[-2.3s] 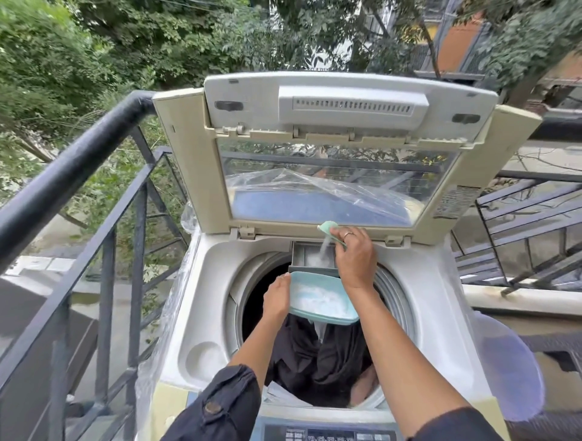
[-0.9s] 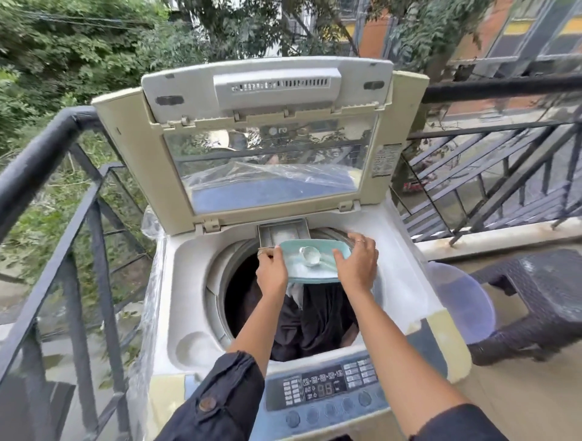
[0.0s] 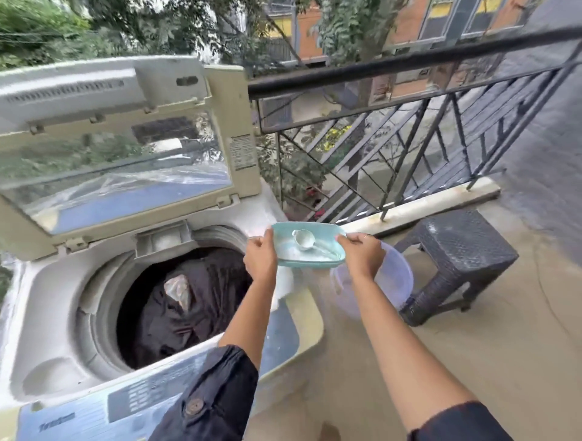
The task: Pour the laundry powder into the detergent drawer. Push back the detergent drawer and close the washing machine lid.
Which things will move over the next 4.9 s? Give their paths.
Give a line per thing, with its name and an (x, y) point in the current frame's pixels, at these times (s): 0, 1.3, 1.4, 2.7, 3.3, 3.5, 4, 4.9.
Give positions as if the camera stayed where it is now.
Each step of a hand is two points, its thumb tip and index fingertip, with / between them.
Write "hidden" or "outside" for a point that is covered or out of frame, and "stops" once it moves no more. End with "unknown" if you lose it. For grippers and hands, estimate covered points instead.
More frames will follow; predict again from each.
light teal detergent tub: (307, 245) (461, 221) (464, 225) (453, 242) stops
left hand: (267, 226)/(270, 243) (443, 197)/(449, 198) (442, 204)/(447, 205) (442, 235)/(443, 231) (445, 208)/(445, 210) (437, 204)/(436, 206) (413, 223)/(411, 222) (249, 238)/(246, 231)
right hand: (339, 234)/(344, 237) (505, 222)/(500, 226) (506, 227)/(503, 231) (470, 250)/(471, 252) (473, 220)/(471, 221) (466, 216)/(465, 215) (442, 233)/(437, 228) (295, 221)/(293, 217)

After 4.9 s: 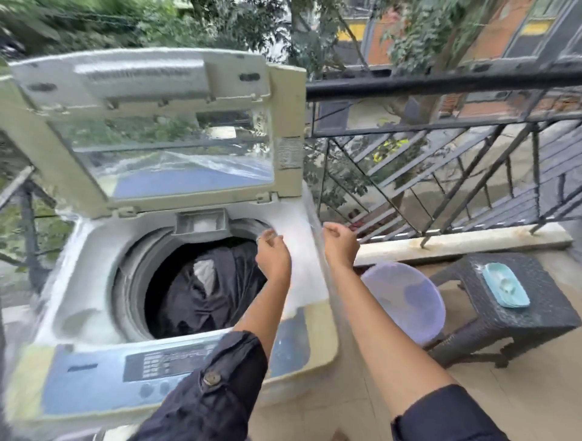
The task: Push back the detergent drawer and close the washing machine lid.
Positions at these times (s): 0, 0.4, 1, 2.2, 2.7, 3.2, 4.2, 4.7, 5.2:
grey detergent drawer: (201, 224) (201, 224) (202, 224) (197, 212) (192, 211) (184, 211) hidden hidden hidden
washing machine lid with window: (166, 141) (166, 141) (166, 141) (166, 141) (166, 141) (166, 141) (202, 144) (223, 146) (217, 146)
left hand: (276, 238)/(275, 231) (177, 238)/(175, 232) (173, 238)/(182, 243) (180, 220)/(176, 217) (168, 218)/(169, 214) (155, 192)/(152, 189) unknown
right hand: (325, 230)/(324, 226) (239, 223)/(242, 221) (217, 233)/(226, 236) (219, 216)/(221, 212) (217, 210)/(218, 208) (208, 183)/(214, 181) unknown

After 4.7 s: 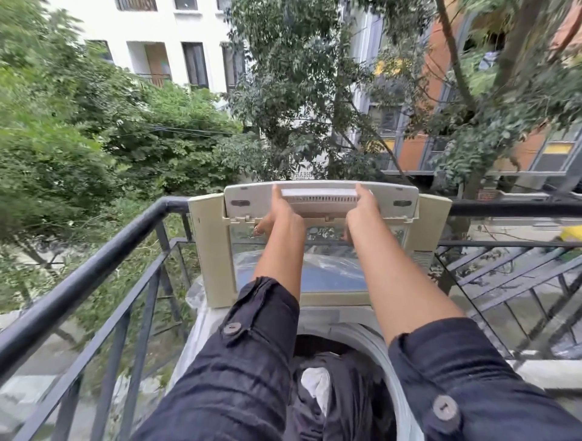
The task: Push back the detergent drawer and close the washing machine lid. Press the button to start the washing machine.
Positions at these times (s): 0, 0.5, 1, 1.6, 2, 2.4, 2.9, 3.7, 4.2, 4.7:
washing machine lid with window: (318, 244) (323, 249) (329, 273) (331, 341) (327, 369) (326, 371) (326, 376) (324, 381) stops
left hand: (277, 178)/(268, 216) (279, 197)/(262, 234) (274, 254)/(226, 268) (224, 389)/(232, 391) outside outside outside outside outside outside
right hand: (347, 178)/(355, 209) (363, 198)/(372, 222) (430, 250)/(414, 266) (464, 397)/(447, 390) outside (434, 430)/outside (430, 435)/outside outside outside outside

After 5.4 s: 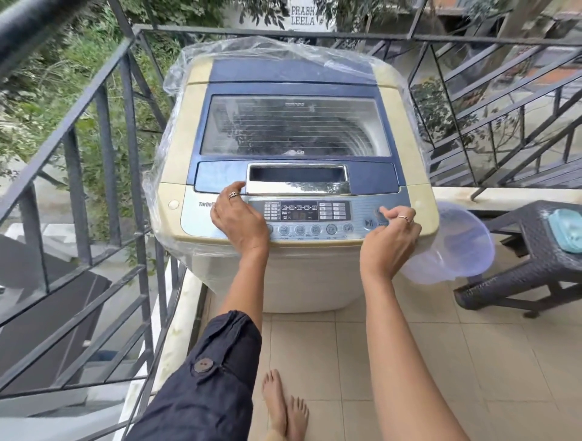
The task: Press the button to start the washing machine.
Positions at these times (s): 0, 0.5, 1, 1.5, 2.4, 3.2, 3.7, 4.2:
left hand: (240, 208)/(241, 186) (238, 213)/(238, 186) (237, 213)/(236, 185) (235, 210)/(234, 183) (228, 186)/(232, 180) (229, 186)/(233, 179) (229, 185)/(233, 180) (230, 186)/(227, 178)
right hand: (390, 235)/(391, 217) (387, 235)/(388, 217) (379, 236)/(383, 212) (370, 240)/(379, 217) (371, 217)/(367, 200) stops

